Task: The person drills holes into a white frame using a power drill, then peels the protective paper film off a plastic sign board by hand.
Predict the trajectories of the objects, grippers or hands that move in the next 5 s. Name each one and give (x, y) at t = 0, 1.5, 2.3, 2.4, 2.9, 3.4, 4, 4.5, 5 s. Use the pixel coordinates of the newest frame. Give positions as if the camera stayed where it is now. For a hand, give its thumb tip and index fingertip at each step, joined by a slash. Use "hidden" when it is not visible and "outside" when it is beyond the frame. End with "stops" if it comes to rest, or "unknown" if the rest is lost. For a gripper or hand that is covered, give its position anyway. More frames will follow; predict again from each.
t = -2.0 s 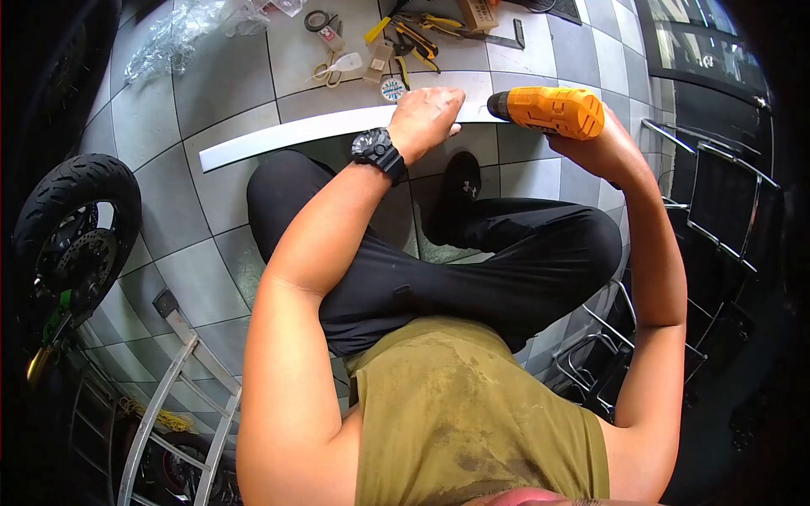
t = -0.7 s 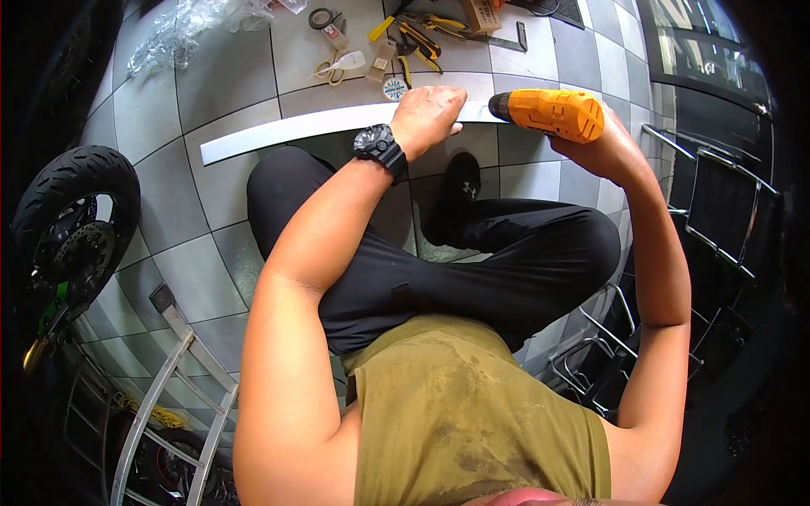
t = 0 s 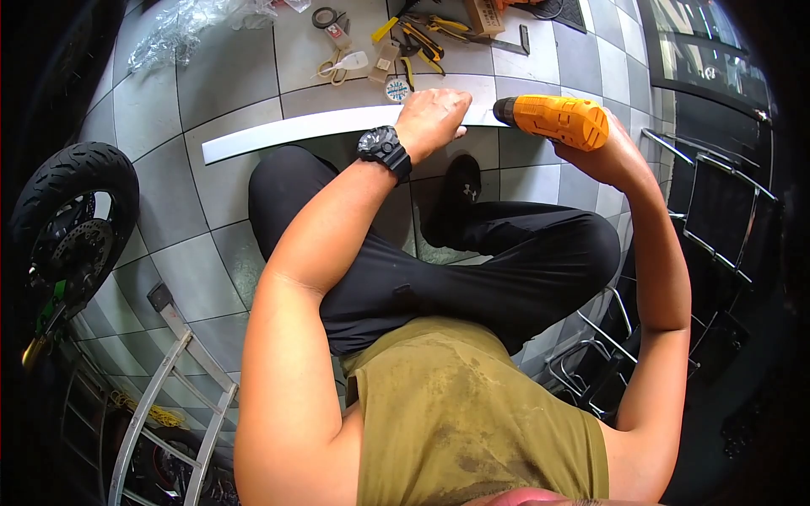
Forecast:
orange cordless power drill: (557, 119) (557, 120) (608, 114) (601, 114) (579, 92) (249, 84) (210, 102) (199, 109) (200, 113)
white-framed sign board with brown paper film: hidden (415, 116) (416, 118) (416, 117) (384, 119) (366, 123) (349, 127) stops
right hand: (558, 148)/(555, 119) (556, 146)/(553, 121) (592, 139)/(597, 118) (584, 142)/(588, 121) (560, 118)/(560, 101) (276, 122)/(272, 93) (241, 138)/(235, 107) (229, 147)/(228, 116) (228, 145)/(222, 118)

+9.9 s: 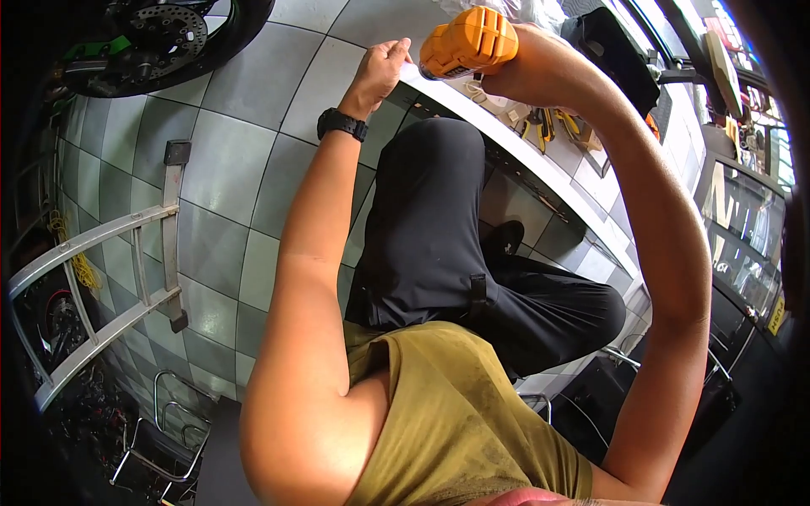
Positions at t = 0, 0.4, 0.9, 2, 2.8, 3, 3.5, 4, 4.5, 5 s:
orange cordless power drill: (471, 44) (471, 46) (475, 47) (674, 309) (670, 298) (667, 292) stops
white-framed sign board with brown paper film: (514, 144) (514, 145) (506, 140) (600, 208) (588, 209) stops
left hand: (405, 39)/(409, 64) (406, 38)/(409, 62) (410, 40)/(407, 62) (598, 160)/(595, 144) (607, 243)/(616, 232) stops
right hand: (483, 84)/(475, 57) (485, 80)/(475, 58) (486, 80)/(484, 57) (659, 308)/(662, 307) (656, 302)/(657, 300) (653, 298)/(653, 295) stops

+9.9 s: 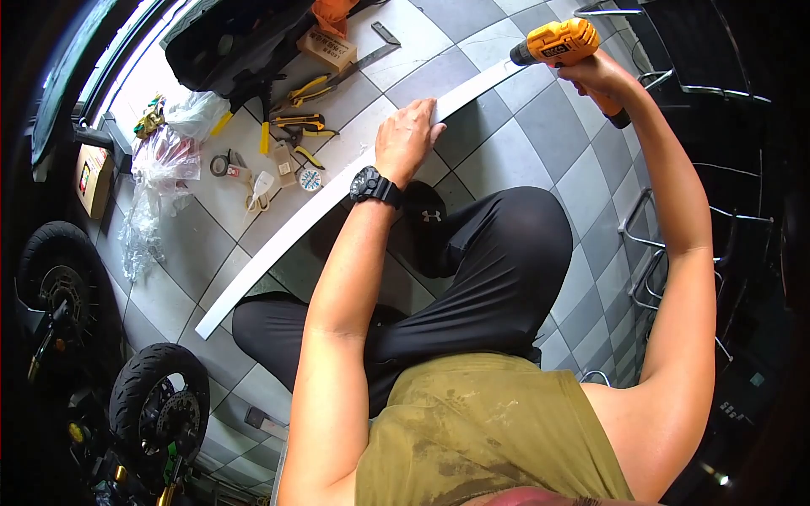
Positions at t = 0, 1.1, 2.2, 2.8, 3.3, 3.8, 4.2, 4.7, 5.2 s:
orange cordless power drill: (561, 44) (597, 123) (467, 198) stops
white-framed sign board with brown paper film: (364, 162) (364, 168) (400, 143) (393, 147) (390, 148) (388, 148) (385, 152) (387, 151) (386, 162)
left hand: (442, 126)/(433, 104) (446, 137)/(431, 110) (345, 190)/(336, 172) (347, 201)/(335, 190) stops
right hand: (563, 76)/(559, 68) (587, 145)/(591, 127) (484, 196)/(498, 177) (547, 60)/(560, 56) (526, 57)/(528, 60) (532, 61)/(530, 58) (541, 52)/(539, 54) (532, 60)/(529, 60) (535, 55)/(536, 56)

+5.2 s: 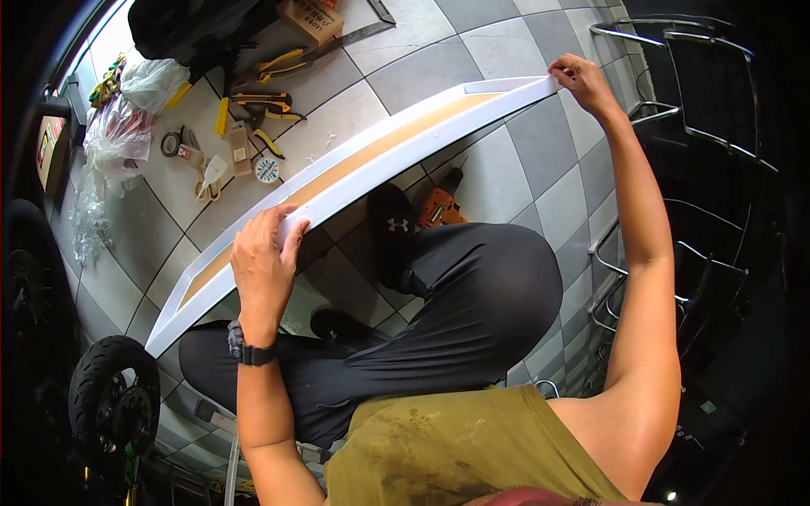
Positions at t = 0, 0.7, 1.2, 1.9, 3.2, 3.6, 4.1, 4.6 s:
white-framed sign board with brown paper film: (356, 162) (353, 164) (318, 185) (321, 186) (228, 434) (277, 403) (266, 410) (293, 343)
right hand: (555, 69)/(555, 71) (562, 85)/(549, 79) (565, 73)/(564, 64) (523, 108)/(544, 79) (522, 426)/(522, 456) (492, 439)/(497, 450) (473, 436)/(479, 437) (261, 459)/(247, 462)

